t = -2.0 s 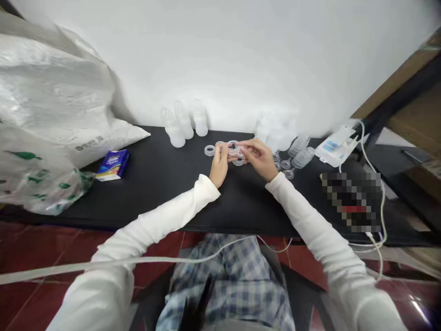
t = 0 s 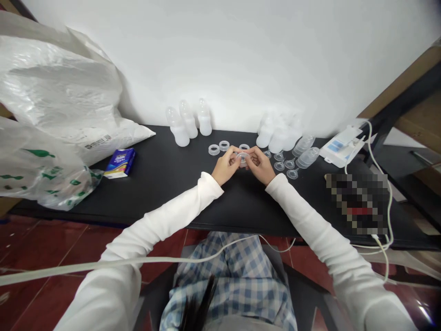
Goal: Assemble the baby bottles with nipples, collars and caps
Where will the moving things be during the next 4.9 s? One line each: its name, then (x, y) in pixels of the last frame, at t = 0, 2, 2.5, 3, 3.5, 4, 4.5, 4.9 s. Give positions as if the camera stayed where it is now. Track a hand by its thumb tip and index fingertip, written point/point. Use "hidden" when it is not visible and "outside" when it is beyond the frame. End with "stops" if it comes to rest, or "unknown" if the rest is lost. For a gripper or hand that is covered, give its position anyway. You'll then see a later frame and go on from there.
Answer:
left hand: (244, 157)/(242, 155) (248, 166)/(244, 158) (244, 162)/(242, 155) (241, 156)/(237, 152) stops

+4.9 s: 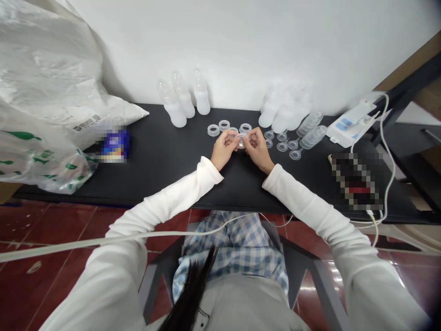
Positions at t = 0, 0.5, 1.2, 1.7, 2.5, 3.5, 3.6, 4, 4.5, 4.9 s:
translucent screw collar: (242, 139) (241, 139) (240, 137) (241, 137) (295, 127) (248, 135) (246, 136) (248, 136) (247, 137) (243, 149)
clear silicone nipple: (242, 141) (241, 140) (240, 139) (244, 138) (299, 126) (254, 135) (253, 135) (255, 135) (254, 137) hidden
frosted baby bottle body: (267, 116) (267, 116) (267, 116) (267, 116) (271, 111) (232, 138) (227, 143) (232, 139) (233, 140) (222, 154)
left hand: (243, 136)/(238, 136) (242, 141)/(237, 137) (241, 137)/(237, 133) (238, 138)/(234, 128) (274, 118)/(268, 103) (236, 144)/(239, 128) (235, 139)/(239, 134) (237, 147)/(238, 128) (236, 150)/(239, 131) (232, 140)/(236, 152)
right hand: (242, 136)/(245, 137) (241, 139)/(245, 137) (243, 139)/(246, 135) (245, 136)/(246, 133) (289, 118)/(295, 111) (255, 137)/(250, 140) (255, 138)/(249, 142) (252, 139)/(249, 131) (247, 147)/(245, 133) (246, 151)/(241, 154)

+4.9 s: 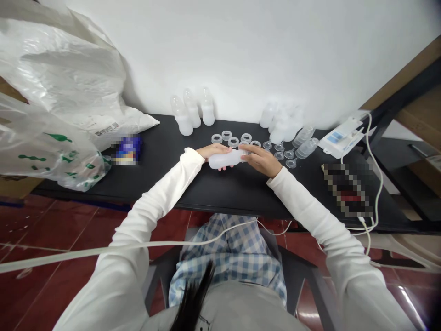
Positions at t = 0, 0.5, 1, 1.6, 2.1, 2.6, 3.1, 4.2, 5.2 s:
translucent screw collar: (243, 156) (253, 152) (253, 151) (239, 135) (241, 137) (249, 150) (252, 142) (201, 110) (202, 114)
clear silicone nipple: hidden hidden hidden (246, 132) (249, 135) (256, 148) hidden hidden (201, 107)
frosted baby bottle body: (225, 160) (242, 152) (242, 153) (226, 139) (227, 141) (232, 159) (244, 144) (202, 122) (203, 128)
clear dome cap: (312, 144) (312, 144) (312, 144) (315, 136) (311, 132) (258, 147) (256, 140) (200, 105) (201, 106)
left hand: (233, 148)/(237, 160) (243, 160)/(247, 146) (246, 162)/(249, 146) (232, 146)/(231, 129) (234, 148)/(233, 131) (247, 147)/(250, 158) (249, 151)/(249, 130) (211, 117)/(192, 109) (246, 154)/(248, 147)
right hand: (246, 159)/(241, 162) (257, 138)/(251, 160) (255, 140)/(252, 148) (301, 127)/(316, 124) (304, 122)/(302, 122) (255, 145)/(251, 142) (256, 129)/(250, 138) (247, 149)/(245, 146) (263, 151)/(264, 148)

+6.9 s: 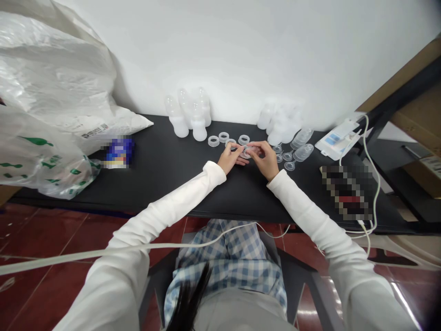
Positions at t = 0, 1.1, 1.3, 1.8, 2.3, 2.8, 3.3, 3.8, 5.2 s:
clear silicone nipple: (248, 152) (246, 155) (246, 156) (246, 156) (245, 153) (247, 153) (244, 152) (253, 148) (257, 145)
frosted baby bottle body: (276, 134) (276, 134) (276, 134) (276, 134) (276, 134) (276, 134) (276, 134) (276, 134) (236, 145)
left hand: (246, 145)/(239, 148) (248, 151)/(243, 150) (246, 151)/(243, 150) (248, 153)/(244, 151) (245, 154)/(239, 150) (246, 156)/(241, 151) (244, 150)/(238, 148) (247, 150)/(241, 143) (241, 154)/(240, 137)
right hand: (246, 149)/(246, 146) (246, 149)/(249, 151) (244, 151)/(249, 152) (244, 152)/(249, 152) (244, 152)/(247, 149) (243, 153)/(249, 150) (247, 149)/(250, 145) (256, 140)/(253, 147) (255, 148)/(254, 141)

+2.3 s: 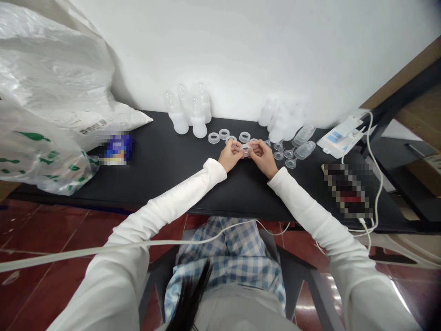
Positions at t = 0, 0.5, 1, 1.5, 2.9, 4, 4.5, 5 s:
translucent screw collar: (245, 149) (247, 150) (244, 147) (252, 144) (251, 143) (254, 150) (251, 146) hidden
clear silicone nipple: (245, 151) (247, 150) (244, 149) (253, 145) (258, 142) hidden (257, 146) hidden
frosted baby bottle body: (277, 131) (277, 131) (277, 131) (277, 131) (237, 143) (242, 150) (238, 148) (246, 154)
left hand: (246, 152)/(240, 147) (247, 154)/(242, 149) (245, 147)/(239, 145) (248, 147)/(242, 140) (242, 151)/(241, 134) (241, 158)/(247, 141) (242, 156)/(242, 135) (247, 160)/(252, 149)
right hand: (245, 149)/(248, 146) (243, 151)/(250, 148) (248, 146)/(251, 142) (257, 137)/(254, 144) (255, 145)/(255, 139) (259, 141)/(258, 157) (251, 151)/(249, 141) unknown

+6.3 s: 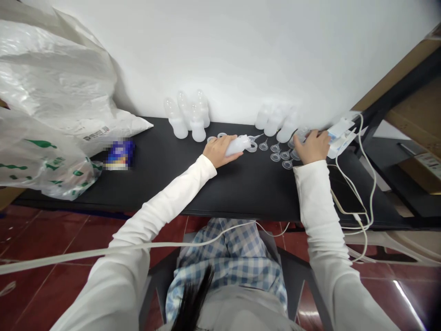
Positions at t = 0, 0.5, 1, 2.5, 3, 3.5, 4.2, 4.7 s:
translucent screw collar: (245, 142) (247, 141) (252, 148) (250, 138) (225, 110) (220, 107) stops
clear silicone nipple: (254, 139) (255, 141) (259, 148) (256, 138) (226, 102) (220, 101) stops
frosted baby bottle body: (233, 146) (235, 144) (238, 150) (238, 139) (224, 119) stops
clear dome cap: (301, 147) (284, 135) (262, 148) (258, 138) (226, 101) (220, 99) stops
left hand: (241, 153)/(236, 137) (240, 151)/(240, 136) (244, 158)/(244, 141) (244, 143)/(245, 130) (229, 116)/(222, 108) (242, 120)/(231, 101) (217, 151)/(221, 139) (216, 150)/(217, 142)
right hand: (292, 133)/(301, 136) (290, 125)/(286, 131) (255, 145)/(256, 141) (258, 132)/(256, 133) (284, 165)/(282, 162) (278, 113)/(283, 102) (299, 143)/(295, 138) (285, 169)/(282, 165)

